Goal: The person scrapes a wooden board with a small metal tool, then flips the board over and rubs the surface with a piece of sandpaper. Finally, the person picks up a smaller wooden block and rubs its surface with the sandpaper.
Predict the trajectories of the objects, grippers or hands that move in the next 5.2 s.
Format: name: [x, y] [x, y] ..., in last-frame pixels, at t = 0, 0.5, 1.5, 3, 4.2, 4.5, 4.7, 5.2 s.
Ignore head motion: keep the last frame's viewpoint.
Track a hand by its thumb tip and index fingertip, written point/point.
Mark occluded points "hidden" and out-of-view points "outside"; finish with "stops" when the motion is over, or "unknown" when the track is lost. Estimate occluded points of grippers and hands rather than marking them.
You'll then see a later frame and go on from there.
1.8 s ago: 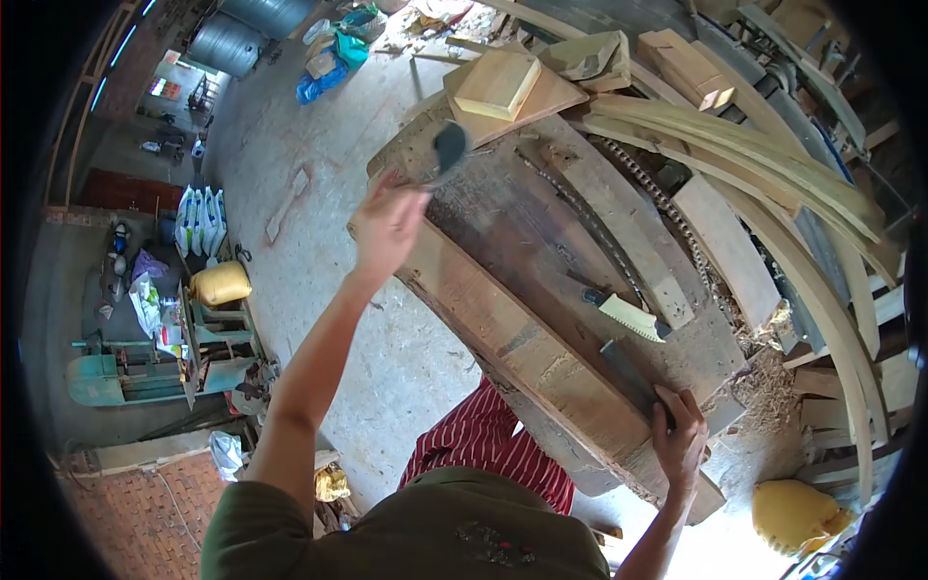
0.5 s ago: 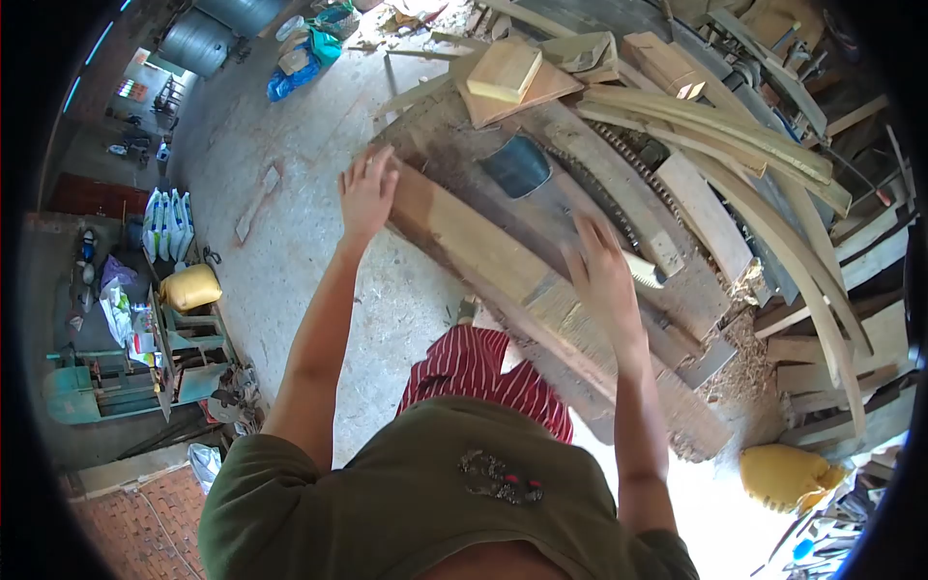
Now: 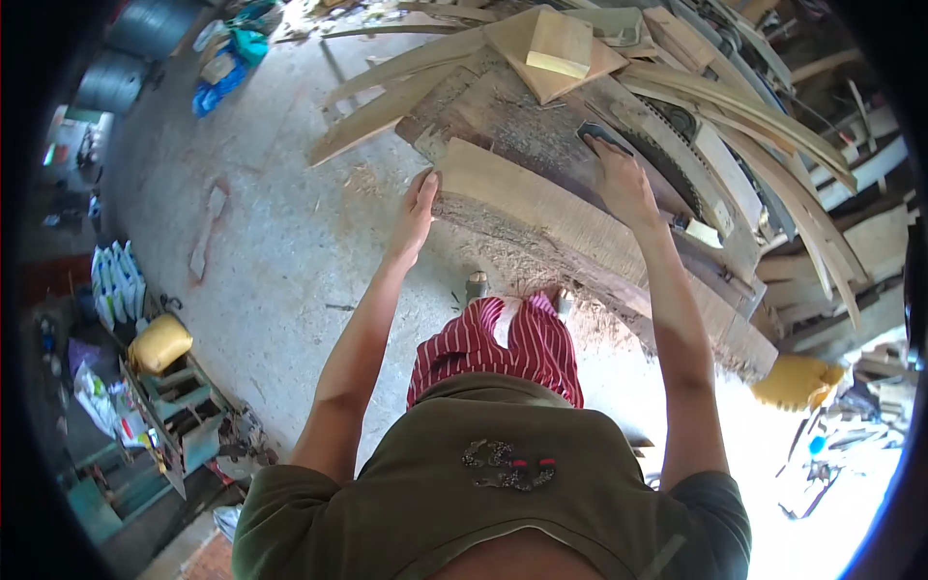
long curved wooden board: [594, 246] [615, 257] [615, 251] [616, 256] [650, 282] stops
dark sandpaper sheet: [603, 139] [455, 164] [717, 308] [679, 267] [679, 295] [764, 361] [717, 328] [731, 338]
left hand: [432, 174]/[433, 170] [433, 187]/[433, 173] [418, 185]/[432, 191] [437, 198]/[429, 188] [639, 239]/[636, 221] [642, 242]/[636, 229] stops
right hand: [595, 169]/[588, 140] [439, 192]/[438, 155] [692, 305]/[708, 285] [648, 280]/[666, 252] [662, 308]/[674, 280] [745, 352]/[760, 338] [695, 336]/[710, 313] [711, 342]/[719, 320]

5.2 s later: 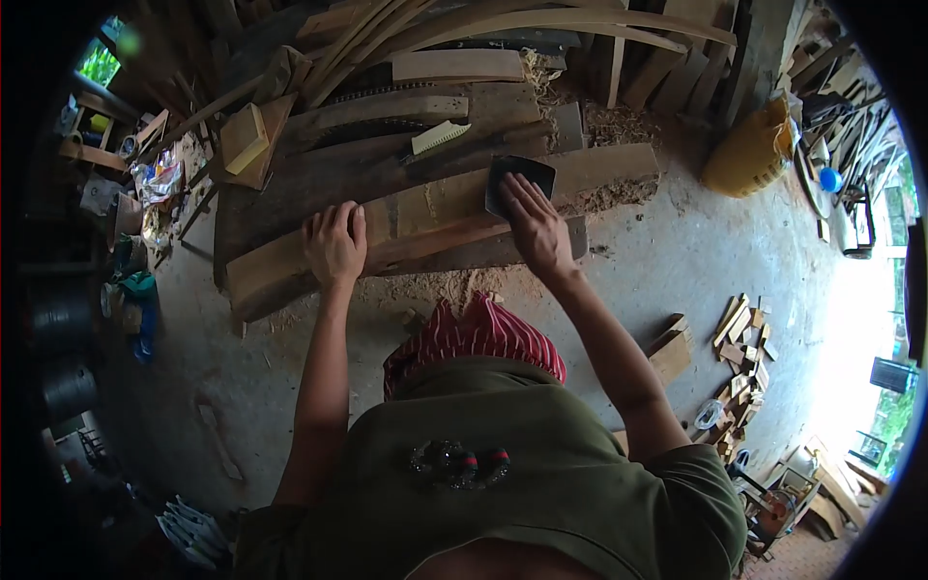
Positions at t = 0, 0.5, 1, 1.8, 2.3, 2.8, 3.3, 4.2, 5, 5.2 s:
long curved wooden board: [452, 212] [449, 212] [456, 209] [461, 203] [454, 205] [449, 206] [451, 207] [465, 210] [430, 218] [424, 219]
dark sandpaper sheet: [519, 187] [499, 195] [523, 186] [613, 195] [546, 173] [576, 159] [637, 150] [666, 170] [631, 159] [525, 172]
right hand: [520, 208]/[505, 184] [516, 213]/[503, 185] [519, 209]/[505, 186] [610, 219]/[603, 189] [536, 200]/[525, 174] [571, 182]/[568, 154] [625, 157]/[624, 145] [660, 169]/[648, 176] [611, 183]/[612, 159] [530, 201]/[530, 165]

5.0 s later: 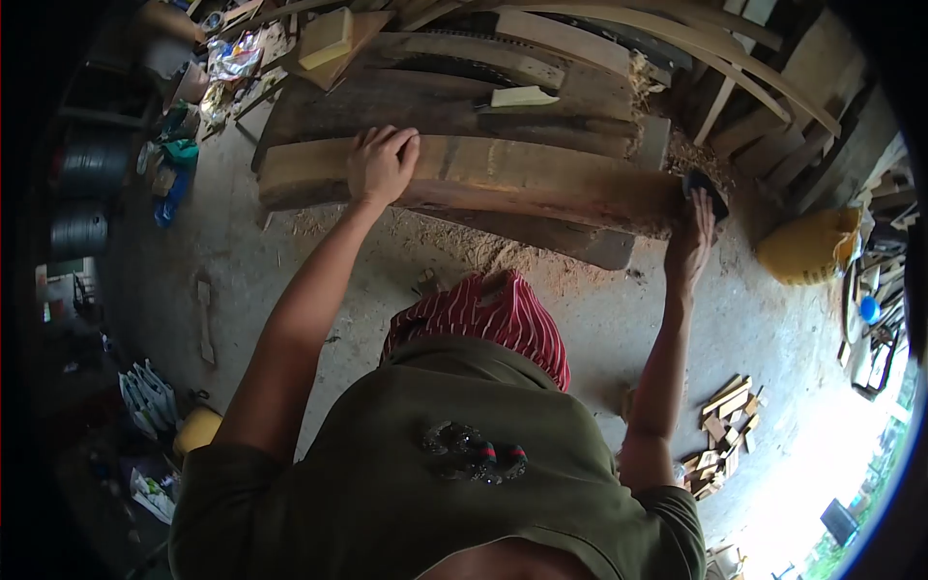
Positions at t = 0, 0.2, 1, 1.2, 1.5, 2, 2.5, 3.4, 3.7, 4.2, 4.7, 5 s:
long curved wooden board: [486, 173] [480, 171] [437, 167] [440, 170] [503, 173] [479, 168] [481, 169] [433, 169] [402, 173] [353, 172] [379, 161] [383, 169]
dark sandpaper sheet: [705, 196] [598, 163] [595, 148] [653, 176] [433, 165] [577, 144] [644, 172] [367, 149] [349, 147] [267, 147] [263, 163] [278, 155]
left hand: [414, 136]/[413, 131] [414, 137]/[411, 134] [373, 133]/[378, 120] [272, 158]/[265, 146] [270, 168]/[272, 166] [263, 161]/[271, 170] [267, 156]/[271, 161] [255, 163]/[272, 163] [257, 179]/[273, 178] [288, 203]/[278, 180] [299, 200]/[285, 180] [290, 196]/[284, 178]
right hand: [677, 211]/[686, 187] [592, 194]/[606, 159] [577, 181]/[588, 145] [620, 185]/[636, 160] [438, 193]/[430, 158] [551, 155]/[562, 134] [615, 196]/[620, 164] [360, 181]/[349, 152] [349, 184]/[337, 155] [264, 171]/[261, 152] [264, 188]/[253, 171] [282, 182]/[267, 162]

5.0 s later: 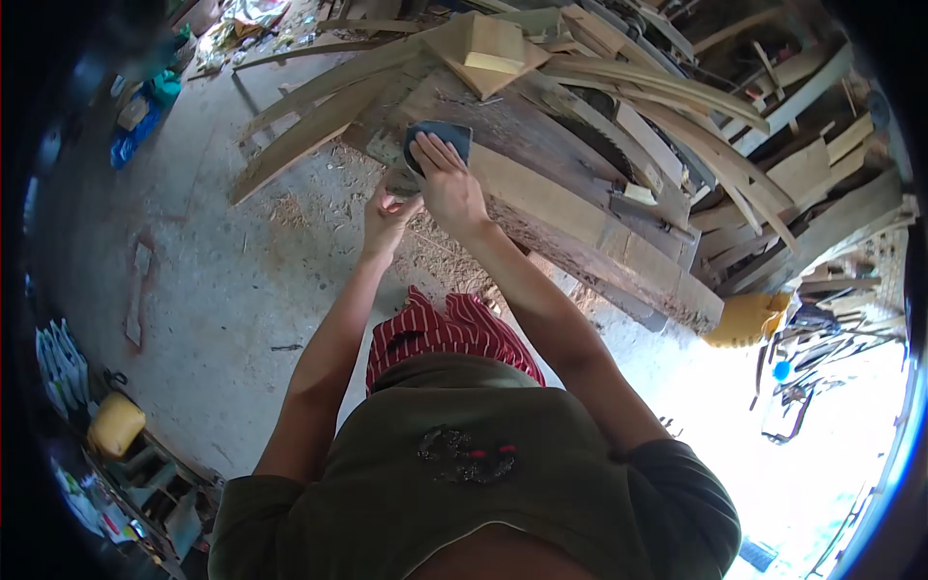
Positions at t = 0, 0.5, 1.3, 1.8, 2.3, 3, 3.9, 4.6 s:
long curved wooden board: [558, 220] [579, 232] [590, 250] [581, 249] [580, 240] [612, 219] [605, 260] [637, 248]
dark sandpaper sheet: [438, 148] [655, 249] [629, 245] [665, 266] [711, 315] [730, 280] [720, 292] [671, 257]
left hand: [424, 199]/[409, 172] [418, 197]/[404, 179] [422, 125]/[402, 115] [431, 128]/[402, 117] [386, 118]/[371, 136] [338, 113]/[368, 104] [522, 241]/[556, 212] [547, 222]/[564, 188]
right hand: [430, 181]/[419, 148] [622, 262]/[638, 241] [618, 262]/[625, 234] [650, 278]/[661, 254] [714, 303]/[703, 297] [744, 299]/[733, 280] [711, 304]/[711, 290] [666, 276]/[678, 253]

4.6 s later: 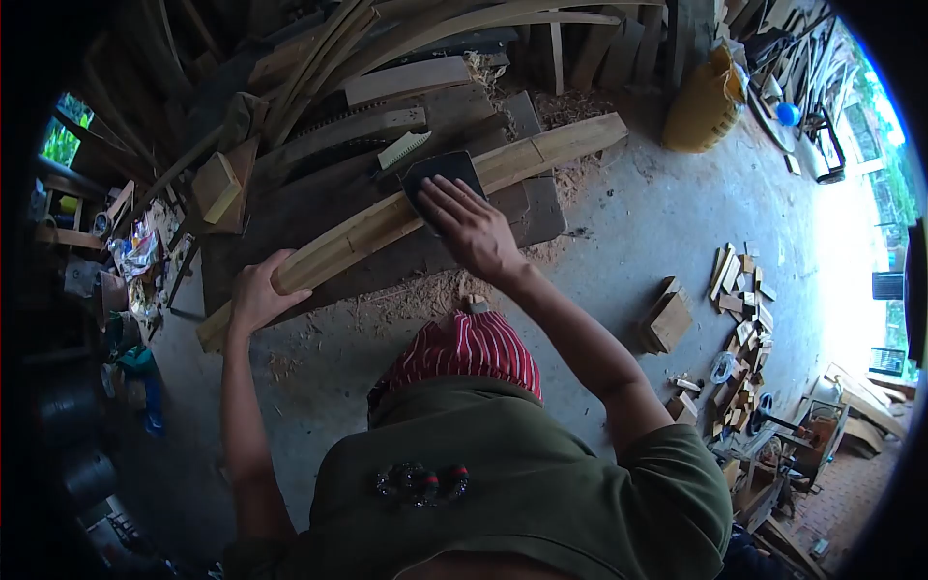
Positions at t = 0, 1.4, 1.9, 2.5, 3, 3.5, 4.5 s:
long curved wooden board: [423, 206] [396, 211] [398, 207] [397, 207] [381, 214] [351, 234] [375, 216]
dark sandpaper sheet: [442, 187] [626, 156] [628, 151] [628, 147] [631, 115] [511, 123] [518, 117]
right hand: [464, 205]/[442, 177] [631, 137]/[616, 143] [626, 142]/[617, 139] [635, 133]/[630, 133] [616, 127]/[612, 119] [508, 154]/[494, 134] [522, 151]/[509, 129]

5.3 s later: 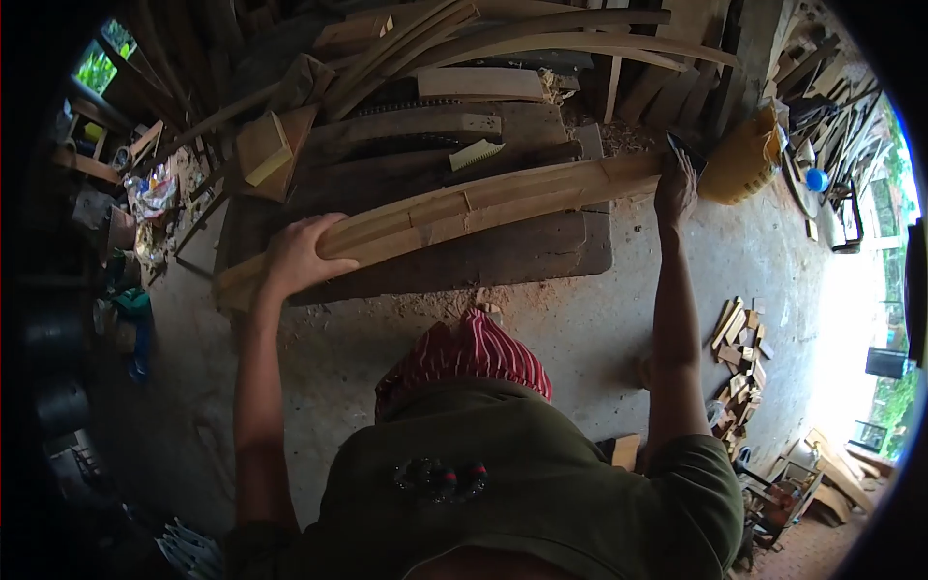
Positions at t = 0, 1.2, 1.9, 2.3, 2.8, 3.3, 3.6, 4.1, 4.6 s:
long curved wooden board: [461, 212] [491, 201] [495, 199] [486, 201] [471, 206] [446, 208] [432, 210] [409, 221] [402, 225]
dark sandpaper sheet: [683, 154] [632, 162] [676, 161] [673, 153] [628, 150] [602, 151] [450, 182] [574, 157] [543, 167]
left hand: [361, 264]/[349, 217] [396, 256]/[371, 223] [399, 255]/[369, 225] [394, 253]/[366, 221] [391, 253]/[365, 216] [386, 248]/[360, 210] [360, 256]/[333, 213] [301, 280]/[266, 249] [303, 282]/[268, 251]
right hand: [672, 158]/[675, 146] [641, 182]/[637, 160] [656, 177]/[658, 158] [648, 165]/[650, 149] [612, 179]/[612, 152] [582, 183]/[575, 153] [451, 216]/[440, 183] [542, 184]/[539, 155] [520, 196]/[509, 165]

